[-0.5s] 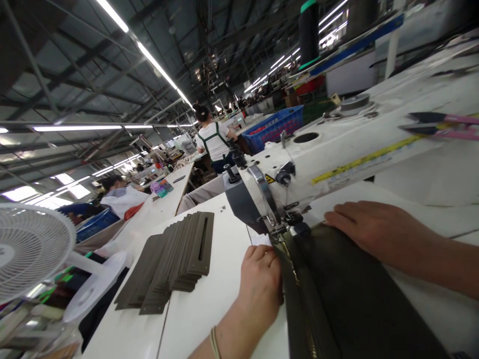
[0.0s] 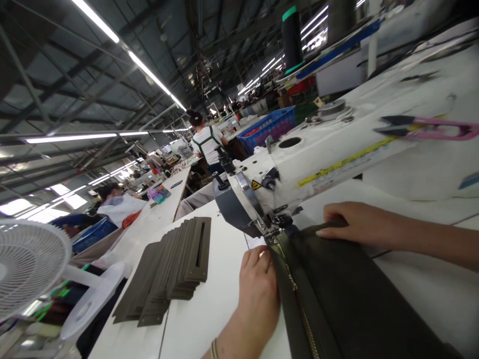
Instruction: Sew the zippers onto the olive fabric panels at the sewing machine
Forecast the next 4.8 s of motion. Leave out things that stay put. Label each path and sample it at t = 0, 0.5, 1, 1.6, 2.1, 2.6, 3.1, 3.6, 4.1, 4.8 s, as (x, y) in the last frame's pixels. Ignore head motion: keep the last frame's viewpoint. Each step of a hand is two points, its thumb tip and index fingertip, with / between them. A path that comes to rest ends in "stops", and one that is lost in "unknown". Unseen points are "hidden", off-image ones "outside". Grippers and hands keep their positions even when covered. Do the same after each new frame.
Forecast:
olive fabric panel with gold zipper: (344, 299) (343, 300) (339, 297) (344, 304) (345, 301) (337, 303) (337, 297) (344, 301) (343, 272) (340, 276)
left hand: (278, 266)/(286, 265) (276, 267)/(285, 269) (278, 268)/(286, 271) (273, 276)/(286, 282) (274, 261)/(278, 258) (282, 268)/(288, 262) (281, 261)/(283, 259) (282, 277)/(288, 262) (288, 283)/(293, 273) (298, 302)/(303, 286)
right hand: (316, 230)/(331, 230) (309, 232)/(328, 233) (319, 223)/(328, 227) (297, 259)/(278, 253) (300, 259)/(281, 252) (300, 257)/(281, 254) (297, 250)/(280, 251) (292, 270)/(288, 272) (304, 278)/(284, 267) (336, 334)/(309, 310)

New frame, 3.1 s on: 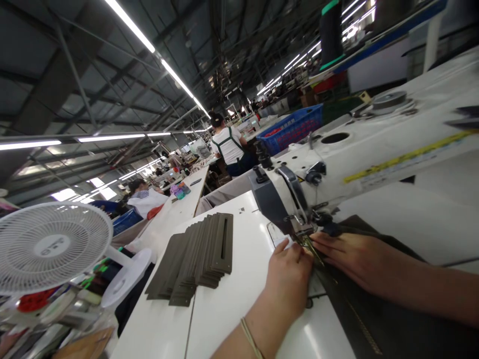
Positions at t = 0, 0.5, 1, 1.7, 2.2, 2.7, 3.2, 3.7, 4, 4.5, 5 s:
olive fabric panel with gold zipper: (382, 304) (392, 309) (390, 279) (390, 281) (396, 283) (387, 279) (368, 257) (359, 244) (347, 245) (349, 251) (351, 252)
left hand: (313, 260)/(315, 259) (314, 277)/(321, 262) (322, 283)/(326, 274) (334, 303)/(340, 288) (331, 303)/(340, 295) (339, 305)/(337, 292) (322, 268)/(325, 269) (314, 277)/(315, 267) (320, 290)/(317, 263) (321, 289)/(323, 263) (318, 285)/(322, 260)
right hand: (333, 251)/(311, 250) (328, 270)/(323, 271) (341, 280)/(316, 267) (385, 340)/(351, 311) (397, 345)/(355, 333) (408, 348)/(357, 339) (368, 302)/(331, 296) (335, 277)/(328, 279) (321, 253)/(308, 253) (312, 239)/(323, 244) (317, 237)/(321, 239)

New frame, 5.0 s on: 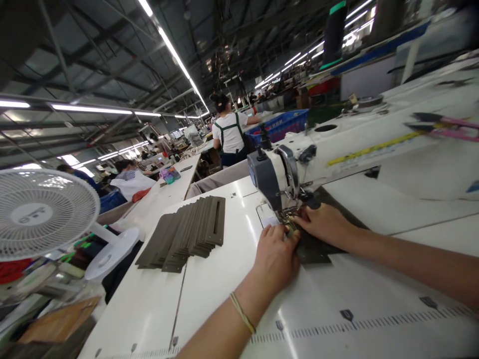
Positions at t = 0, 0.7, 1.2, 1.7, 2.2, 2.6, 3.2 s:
olive fabric panel with gold zipper: (323, 227) (333, 220) (317, 206) (325, 216) (326, 211) (324, 213) (317, 208)
left hand: (294, 252)/(300, 234) (295, 245)/(303, 242) (294, 245)/(292, 228) (291, 249)/(293, 243) (285, 239)/(288, 238) (295, 244)/(296, 242) (292, 232)/(290, 235)
right hand: (298, 217)/(300, 219) (320, 243)/(297, 240) (300, 225)/(295, 235) (312, 242)/(291, 242) (308, 230)/(291, 232) (320, 236)/(299, 233) (314, 223)/(291, 224)

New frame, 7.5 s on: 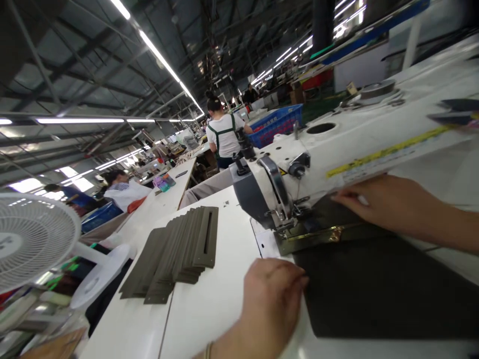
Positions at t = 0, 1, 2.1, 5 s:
olive fabric panel with gold zipper: (367, 274) (358, 274) (352, 261) hidden
left hand: (305, 272)/(310, 268) (287, 248)/(294, 257) (288, 247)/(289, 250) unknown
right hand: (333, 206)/(340, 208) (304, 243)/(283, 242) (301, 239)/(282, 243) unknown

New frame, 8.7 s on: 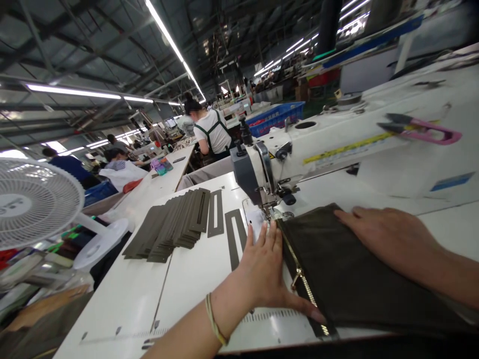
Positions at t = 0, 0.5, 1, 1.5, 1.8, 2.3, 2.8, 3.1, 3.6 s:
olive fabric panel with gold zipper: (352, 271) (340, 273) (331, 268) (316, 251) (326, 258) (332, 274) (322, 250) (327, 240) (328, 246)
olive slotted zipper facing strip: (235, 235) (235, 235) (252, 258) (263, 268) (270, 271) (297, 277) (287, 272) (273, 262) (266, 262)
left hand: (328, 319)/(283, 227) (330, 332)/(293, 247) (264, 328)/(251, 271) (249, 290)/(259, 272) (242, 255)/(255, 241) (272, 253)/(280, 244) (277, 251)/(281, 241) (270, 249)/(281, 239) (266, 247)/(280, 240)
right hand: (353, 220)/(333, 216) (299, 255)/(282, 230) (294, 260)/(280, 234) (290, 252)/(274, 230) (289, 247)/(272, 230) (297, 256)/(273, 235) (298, 252)/(272, 234) (290, 248)/(272, 231) (281, 256)/(271, 231)

